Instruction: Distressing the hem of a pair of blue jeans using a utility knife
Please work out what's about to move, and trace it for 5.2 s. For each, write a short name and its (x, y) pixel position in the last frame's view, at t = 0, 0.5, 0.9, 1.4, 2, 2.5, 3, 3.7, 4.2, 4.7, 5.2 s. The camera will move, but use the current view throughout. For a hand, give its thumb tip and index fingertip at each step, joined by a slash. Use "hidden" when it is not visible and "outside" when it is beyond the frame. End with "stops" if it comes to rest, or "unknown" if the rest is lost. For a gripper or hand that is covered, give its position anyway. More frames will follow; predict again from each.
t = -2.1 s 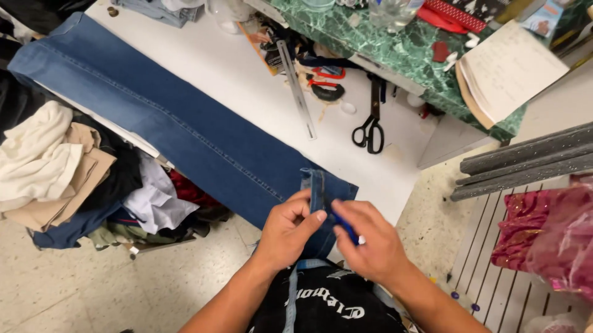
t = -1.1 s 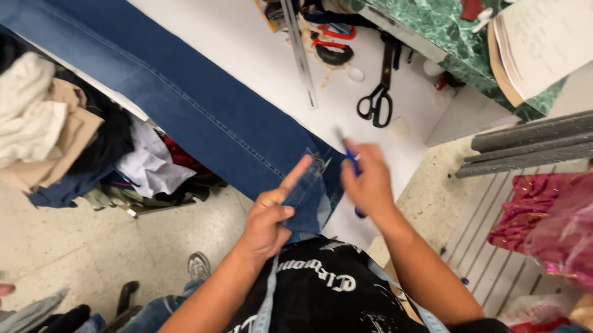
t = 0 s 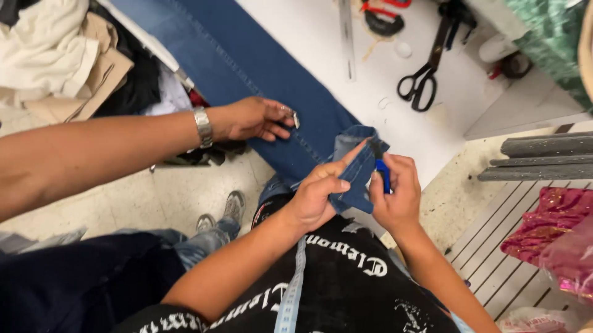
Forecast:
blue utility knife: (382, 172) (396, 159) (376, 165) (367, 186) (363, 175) (387, 154) (396, 165) (428, 173) (412, 183) (408, 189) (396, 165)
cut-off denim hem band: (357, 169) (350, 171) (338, 174) (340, 186) (338, 179) (317, 179) (353, 173) (359, 164) (343, 151) (356, 157) (348, 163)
metal key clip with tag: (296, 120) (296, 120) (296, 120) (296, 120) (296, 120) (296, 120) (296, 120) (296, 120) (273, 123) hidden hidden
left hand: (348, 186)/(340, 190) (336, 188)/(339, 188) (312, 194)/(310, 187) (339, 183)/(338, 194) (329, 184)/(341, 183) (297, 201)/(294, 201) (346, 218)/(344, 203) (308, 176)/(305, 164) (279, 132)/(270, 125) (356, 122)/(360, 90) (316, 157)/(322, 141)
right hand: (387, 165)/(395, 149) (391, 161)/(401, 146) (373, 166)/(379, 150) (359, 190)/(365, 171) (361, 172)/(363, 157) (381, 161)/(388, 145) (376, 152)/(378, 150) (412, 158)/(420, 155) (390, 180)/(397, 172) (391, 187)/(396, 178) (385, 165)/(390, 153)

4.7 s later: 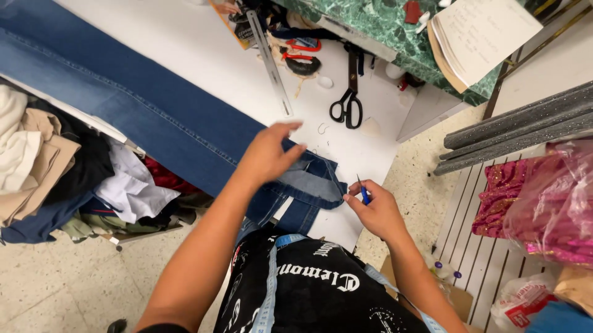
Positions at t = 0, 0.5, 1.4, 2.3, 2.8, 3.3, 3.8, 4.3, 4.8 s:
blue utility knife: (365, 196) (351, 178) (304, 211) (288, 174) (307, 185) (308, 146) (286, 148) (280, 168) (276, 135)
cut-off denim hem band: (313, 180) (308, 187) (259, 191) (261, 174) (267, 171) (254, 186) (246, 189) (258, 196) (245, 156)
left hand: (301, 150)/(298, 123) (276, 189)/(279, 174) (247, 213)/(233, 195) (285, 200)/(277, 184) (282, 183)/(274, 192) (255, 195)/(244, 200) (237, 205)/(234, 203) (243, 187)/(251, 185) (253, 151)/(245, 165)
right hand: (350, 199)/(352, 190) (342, 181)/(342, 170) (301, 223)/(295, 196) (287, 181)/(285, 161) (302, 191)/(298, 172) (298, 160)/(298, 147) (278, 164)/(275, 148) (282, 174)/(276, 158) (275, 140)/(272, 119)

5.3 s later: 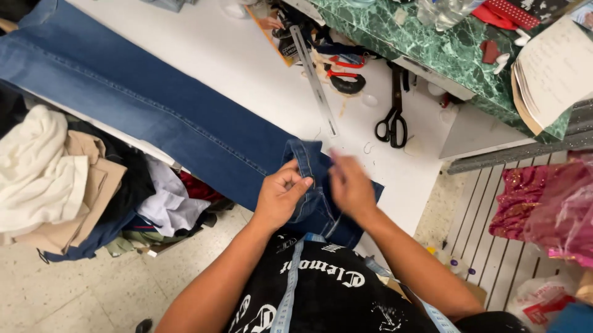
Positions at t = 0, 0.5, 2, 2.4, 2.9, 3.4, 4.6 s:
blue utility knife: (337, 170) (325, 192) (361, 190) (333, 206) (353, 184) (326, 214) (330, 206)
cut-off denim hem band: (306, 176) (300, 185) (312, 200) (311, 200) (298, 214) (301, 202) (301, 205)
left hand: (310, 182)/(304, 191) (303, 193)/(296, 202) (309, 206)/(316, 212) (303, 209)/(311, 216) (288, 244)/(289, 247) (316, 213)/(311, 226) (298, 221)/(310, 209)
right hand: (338, 171)/(338, 153) (325, 186)/(323, 169) (347, 191)/(344, 175) (337, 198)/(328, 182) (347, 189)/(343, 171) (323, 204)/(314, 189) (324, 208)/(316, 190)

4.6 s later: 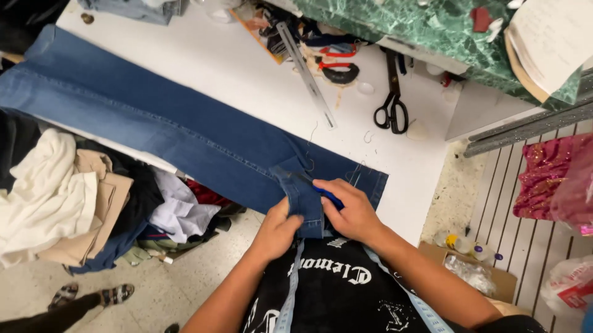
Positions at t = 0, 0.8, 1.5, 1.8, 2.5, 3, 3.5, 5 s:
blue utility knife: (330, 197) (332, 175) (358, 175) (330, 195) (337, 193) (356, 156) (343, 179) (345, 152)
cut-off denim hem band: (302, 199) (304, 187) (312, 192) (301, 203) (314, 177) (323, 189) (329, 206) (295, 193)
left hand: (300, 215)/(312, 202) (294, 183)/(306, 185) (299, 197)/(315, 189) (290, 200)/(299, 194) (307, 194)/(316, 203) (307, 201)/(312, 212) (323, 201)/(319, 210) (288, 191)/(283, 186)
right hand: (325, 199)/(315, 182) (330, 175)/(322, 160) (355, 177)/(350, 156) (329, 199)/(320, 182) (329, 183)/(317, 168) (353, 165)/(345, 144) (344, 188)/(340, 166) (342, 172)/(350, 155)

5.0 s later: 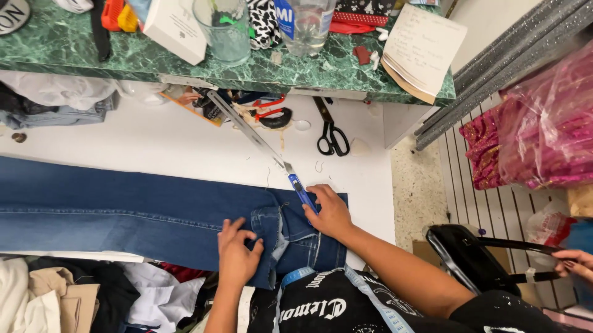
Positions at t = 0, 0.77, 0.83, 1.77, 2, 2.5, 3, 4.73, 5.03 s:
cut-off denim hem band: (268, 242) (288, 239) (291, 235) (276, 251) stops
metal key clip with tag: hidden hidden hidden (272, 162) (266, 214) (268, 277) outside hidden hidden
left hand: (262, 243)/(255, 239) (286, 253)/(285, 245) (287, 253)/(286, 246) (235, 232)/(234, 213) (243, 255)/(240, 239) (265, 312)/(270, 312) outside unknown
right hand: (306, 208)/(308, 189) (280, 99)/(286, 111) (273, 94)/(279, 104) (271, 188)/(274, 156) (261, 240)/(259, 187) (279, 299)/(257, 255) outside (354, 80)/(358, 67) (280, 211)/(278, 200)

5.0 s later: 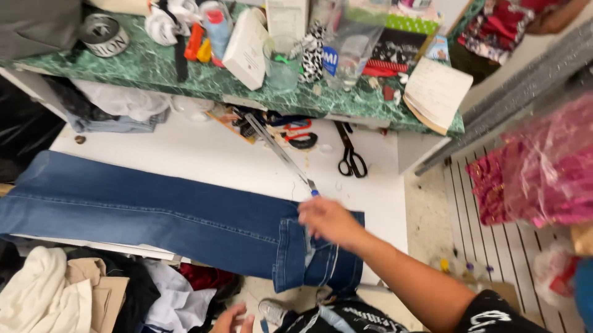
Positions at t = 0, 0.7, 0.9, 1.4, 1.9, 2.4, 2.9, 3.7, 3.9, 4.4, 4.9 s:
blue utility knife: (314, 192) (314, 192) (314, 192) (330, 212) (344, 186) (344, 186) (344, 186) (344, 186) (344, 186) (344, 186) (333, 186)
cut-off denim hem band: (295, 254) (333, 261) (336, 271) (320, 281) (349, 256) (351, 263) (351, 263) (351, 263) (351, 263) (354, 263) (363, 245)
left hand: (254, 317)/(243, 305) (358, 279)/(356, 275) (360, 293)/(354, 297) (334, 295)/(332, 308) (381, 291)/(373, 262) (294, 234)/(282, 221) (331, 199)/(331, 157) (294, 191)/(292, 193) (316, 165)/(309, 137) (340, 278)/(321, 259) (347, 266)/(337, 243)
right hand: (303, 217)/(301, 208) (356, 254)/(349, 237) (354, 257)/(349, 246) (325, 222)/(329, 194) (340, 200)/(337, 191) (339, 199)/(332, 191) (363, 212)/(360, 207) (375, 186)/(371, 183) (372, 204)/(370, 199) (333, 219)/(333, 204) (338, 195)/(335, 193)

